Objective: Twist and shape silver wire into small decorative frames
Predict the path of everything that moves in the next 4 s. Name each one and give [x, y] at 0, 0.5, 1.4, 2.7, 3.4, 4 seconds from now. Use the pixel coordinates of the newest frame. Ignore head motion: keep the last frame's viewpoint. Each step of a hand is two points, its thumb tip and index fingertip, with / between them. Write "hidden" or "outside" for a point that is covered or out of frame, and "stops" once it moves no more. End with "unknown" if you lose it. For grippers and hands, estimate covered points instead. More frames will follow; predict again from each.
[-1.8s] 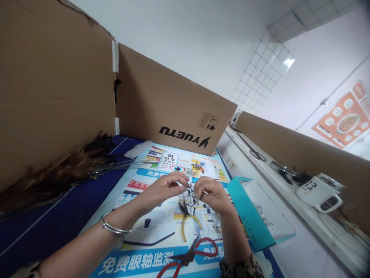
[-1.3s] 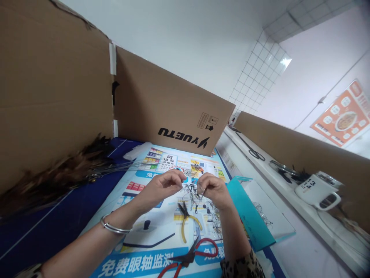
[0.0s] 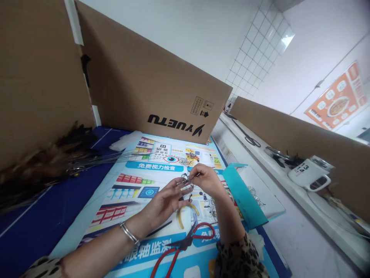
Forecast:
left hand: [182, 188]/[185, 179] [181, 187]/[183, 177] [181, 185]/[180, 175] [182, 190]/[181, 184] [182, 188]/[180, 190] [171, 179]/[169, 180]

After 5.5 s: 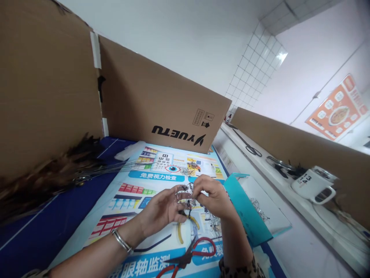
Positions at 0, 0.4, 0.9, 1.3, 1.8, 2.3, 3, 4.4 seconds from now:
left hand: [177, 190]/[185, 189] [179, 193]/[185, 196] [177, 195]/[178, 203] [177, 195]/[178, 192] [181, 200]/[185, 191] [177, 195]/[176, 187] [177, 200]/[181, 186] [182, 203]/[184, 192]
right hand: [196, 193]/[193, 199] [192, 195]/[191, 201] [189, 199]/[187, 204] [192, 194]/[193, 198] [193, 193]/[195, 195] [192, 191]/[193, 193] [189, 191]/[191, 192] [193, 189]/[194, 190]

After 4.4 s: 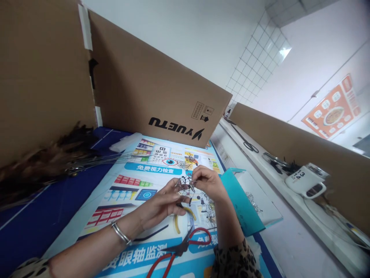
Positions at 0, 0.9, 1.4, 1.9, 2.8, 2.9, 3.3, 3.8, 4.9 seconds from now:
left hand: [182, 196]/[183, 184] [181, 186]/[181, 184] [180, 186]/[177, 185] [176, 181]/[173, 180] [179, 185]/[177, 181] [181, 184]/[178, 179] [182, 185]/[178, 184] [178, 180]/[177, 183] [176, 176]/[174, 181]
right hand: [192, 182]/[194, 183] [187, 185]/[188, 185] [186, 184]/[187, 185] [193, 182]/[192, 187] [198, 185]/[197, 191] [198, 184]/[197, 191] [196, 183]/[197, 188] stops

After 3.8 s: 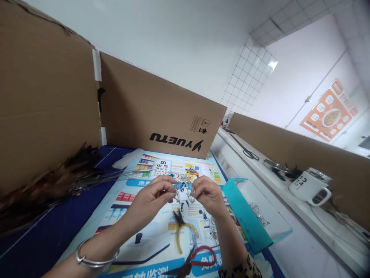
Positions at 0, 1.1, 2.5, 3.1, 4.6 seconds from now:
tangled bunch of silver wire frames: [184, 194] [184, 190] [181, 191] [180, 186] [180, 187]
left hand: [175, 193]/[174, 197] [173, 190]/[172, 194] [174, 192]/[173, 195] [171, 188]/[170, 190] [171, 189]/[170, 191]
right hand: [193, 193]/[195, 198] [194, 193]/[194, 199] [188, 192]/[190, 195] [188, 189]/[190, 191] [187, 191]/[190, 192]

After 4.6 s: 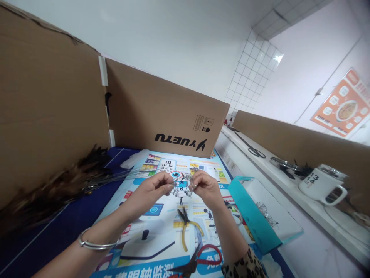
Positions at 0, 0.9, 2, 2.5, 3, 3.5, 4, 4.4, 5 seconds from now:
tangled bunch of silver wire frames: [182, 185] [188, 189] [184, 198] [182, 197] stops
left hand: [174, 187]/[172, 189] [172, 189]/[176, 184] [179, 195]/[181, 194] [179, 192]/[177, 193] [180, 198]/[183, 194] [183, 195]/[182, 194] [180, 195]/[180, 193] [179, 193]/[175, 196] [178, 194]/[175, 195]
right hand: [190, 189]/[193, 190] [196, 191]/[198, 195] [190, 195]/[194, 196] [188, 195]/[192, 197] [194, 191]/[197, 192] [190, 194]/[192, 197] [192, 192]/[192, 195] [193, 192]/[193, 196] [192, 194]/[193, 198]

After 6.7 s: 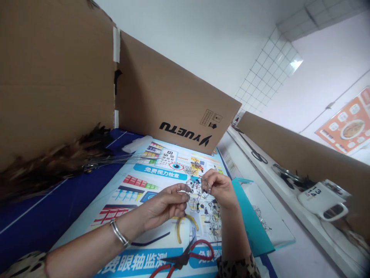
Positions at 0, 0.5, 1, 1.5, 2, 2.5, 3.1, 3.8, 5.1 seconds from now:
tangled bunch of silver wire frames: [198, 190] [204, 190] [200, 188] [200, 184] [196, 186] [193, 188] [190, 190] stops
left hand: [188, 198]/[188, 192] [188, 198]/[191, 193] [186, 193]/[186, 194] [186, 194]/[191, 189] [184, 192]/[187, 190] [183, 196]/[185, 193] [182, 192]/[175, 193] [184, 191]/[179, 189] [185, 188]/[185, 184]
right hand: [206, 189]/[210, 189] [210, 185]/[219, 189] [204, 188]/[214, 188] [204, 185]/[211, 184] [201, 186]/[207, 184] [199, 189]/[205, 187] [197, 190]/[203, 190] [198, 189]/[203, 189] [198, 185]/[196, 189]

